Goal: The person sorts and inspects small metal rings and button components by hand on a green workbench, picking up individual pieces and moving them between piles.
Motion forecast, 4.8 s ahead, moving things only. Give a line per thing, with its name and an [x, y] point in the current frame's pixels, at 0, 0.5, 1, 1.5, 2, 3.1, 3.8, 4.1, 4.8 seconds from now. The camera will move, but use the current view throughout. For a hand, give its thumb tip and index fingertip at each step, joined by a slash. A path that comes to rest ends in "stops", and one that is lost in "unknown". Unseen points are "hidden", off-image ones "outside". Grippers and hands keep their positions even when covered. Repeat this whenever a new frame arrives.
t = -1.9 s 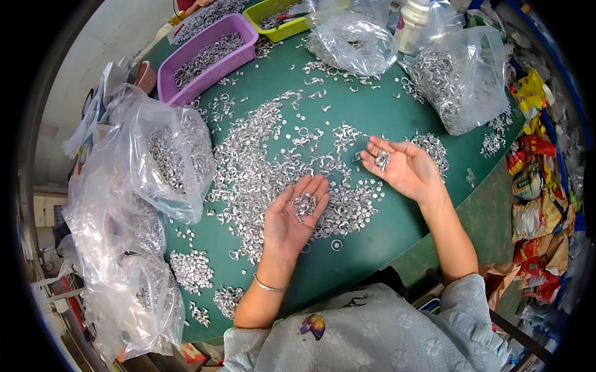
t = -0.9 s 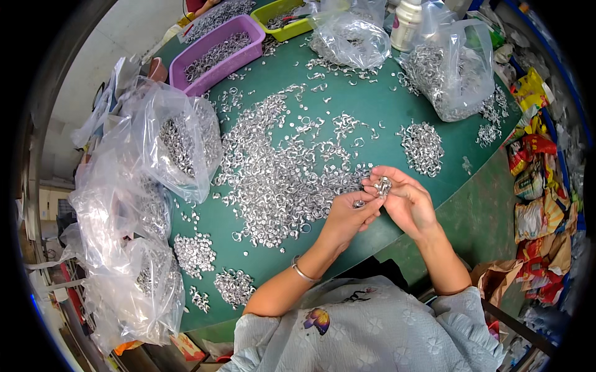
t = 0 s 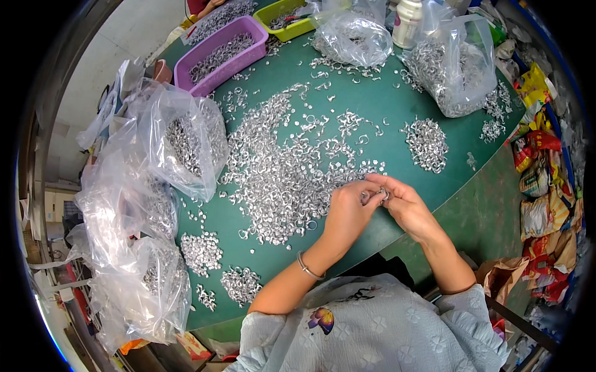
handful of silver metal pieces: [365, 197] [359, 203] [353, 197] [295, 230] [229, 284] hidden hidden hidden hidden
handful of silver metal pieces: [384, 194] [380, 204] [383, 210] hidden hidden hidden hidden hidden hidden
large pile of silver metal pieces: [282, 171] [282, 171] [282, 171] [282, 171] [282, 171] [283, 168] [286, 159] [284, 156] [282, 149]
left hand: [381, 198]/[375, 188] [374, 205]/[383, 193] [370, 198]/[368, 194] [287, 218]/[295, 217] [211, 275]/[218, 266] [302, 231]/[269, 205] [262, 179]/[256, 162] [268, 221]/[265, 206] [287, 203]/[281, 185]
right hand: [384, 204]/[366, 178] [382, 206]/[365, 181] [376, 197]/[364, 196] [440, 136]/[435, 125] [355, 207]/[350, 186] [322, 210]/[309, 173] [307, 180]/[294, 156] [317, 182]/[300, 173] [301, 193]/[287, 182]

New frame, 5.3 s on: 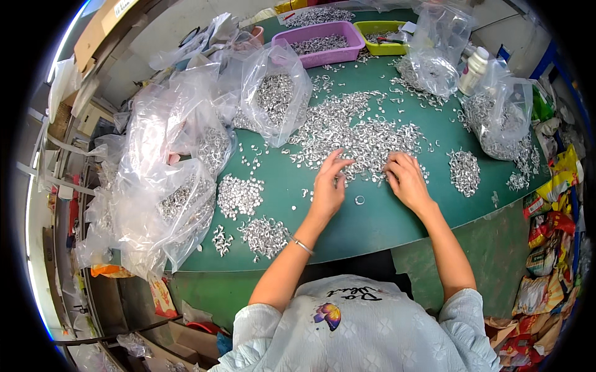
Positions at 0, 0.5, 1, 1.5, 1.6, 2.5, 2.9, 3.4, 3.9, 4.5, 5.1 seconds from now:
large pile of silver metal pieces: [357, 135] [344, 139] [353, 151] [354, 144] [350, 145] [364, 132] [362, 136] [363, 131] [362, 133] [356, 130] [356, 130]
small bunch of curved metal pieces: hidden hidden hidden hidden hidden hidden hidden hidden hidden [353, 162] [338, 161]
left hand: [345, 176]/[351, 160] [285, 314]/[283, 314] [307, 314]/[308, 313] [290, 280]/[297, 270] [307, 247]/[304, 230] [329, 155]/[319, 133] [356, 187]/[369, 168] [338, 195]/[338, 169] [336, 189]/[333, 178] [329, 199]/[329, 186] [311, 192]/[314, 177]
right hand: [392, 173]/[389, 168] [373, 163]/[381, 135] [382, 187]/[375, 163] [359, 211]/[352, 184] [357, 197]/[350, 176] [368, 168]/[364, 146] [383, 146]/[384, 138] [369, 175]/[366, 159] [381, 162]/[381, 150] [355, 151]/[350, 154] [339, 159]/[336, 161]

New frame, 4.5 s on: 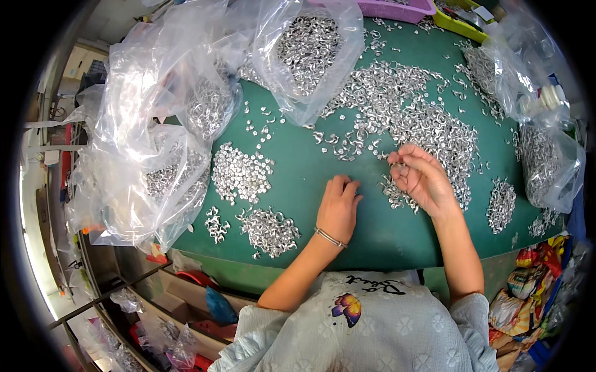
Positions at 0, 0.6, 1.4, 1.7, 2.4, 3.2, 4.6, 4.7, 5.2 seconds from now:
small bunch of curved metal pieces: [400, 167] [380, 156] [358, 195] [350, 210] [366, 196] hidden hidden [380, 163] [378, 159]
left hand: [355, 195]/[359, 182] [335, 186]/[341, 163] [347, 180]/[377, 175] [350, 187]/[372, 170] [364, 194]/[371, 174] [337, 173]/[332, 160] [339, 186]/[336, 176] [338, 188]/[337, 180] [310, 181]/[319, 174]
right hand: [406, 153]/[400, 156] [381, 154]/[377, 156] [348, 216]/[348, 211] [376, 196]/[372, 183] [379, 177]/[353, 175] [370, 163]/[371, 154] [354, 153]/[358, 153] [370, 149]/[370, 152] [342, 146]/[344, 138]

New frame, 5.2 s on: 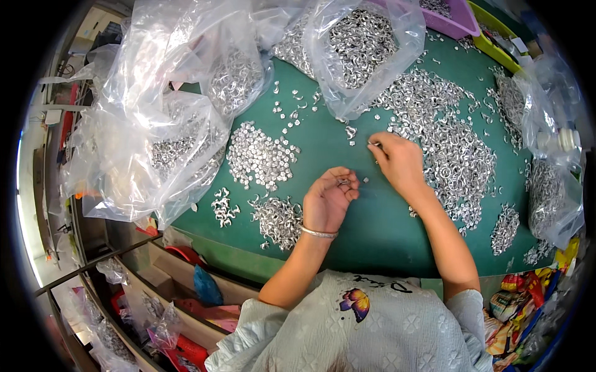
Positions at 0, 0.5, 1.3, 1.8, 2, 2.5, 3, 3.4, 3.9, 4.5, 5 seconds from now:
small cluster of silver metal parts: hidden hidden hidden [373, 112] [370, 171] [370, 183] [371, 193] stops
left hand: [334, 177]/[345, 171] [352, 167]/[358, 156] [341, 142]/[345, 129] [351, 168]/[351, 156] [343, 151]/[341, 135] [353, 181]/[355, 165] [344, 182]/[346, 172] [357, 176]/[359, 169] [351, 180]/[351, 172] [363, 198]/[362, 182] [363, 198]/[363, 187]
right hand: [370, 146]/[373, 139] [410, 146]/[401, 147] [371, 150]/[371, 137] [376, 127]/[382, 110] [385, 186]/[385, 171] [391, 174]/[390, 161] [407, 176]/[409, 165] [381, 179]/[379, 165] [378, 182]/[376, 174] [411, 188]/[403, 184] [385, 187]/[383, 182]

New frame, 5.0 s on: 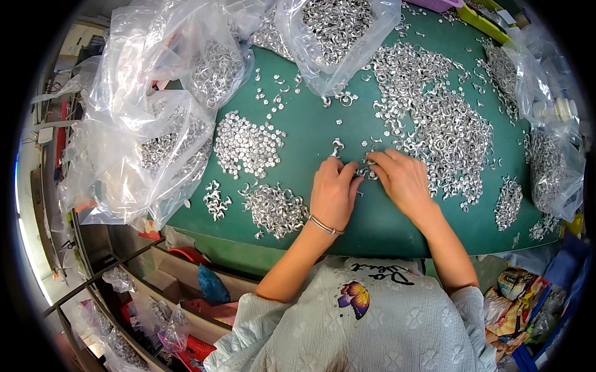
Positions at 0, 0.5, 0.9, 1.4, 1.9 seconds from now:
small bunch of curved metal pieces: hidden hidden [387, 195] [401, 218] [399, 209]
left hand: [356, 178]/[355, 167] [361, 178]/[359, 168] [377, 192]/[382, 179] [386, 212]/[395, 219] [382, 220]/[390, 205]
right hand: [378, 166]/[375, 160] [417, 151]/[409, 162] [391, 163]/[380, 181] [397, 200]/[384, 210] [410, 189]/[399, 189]

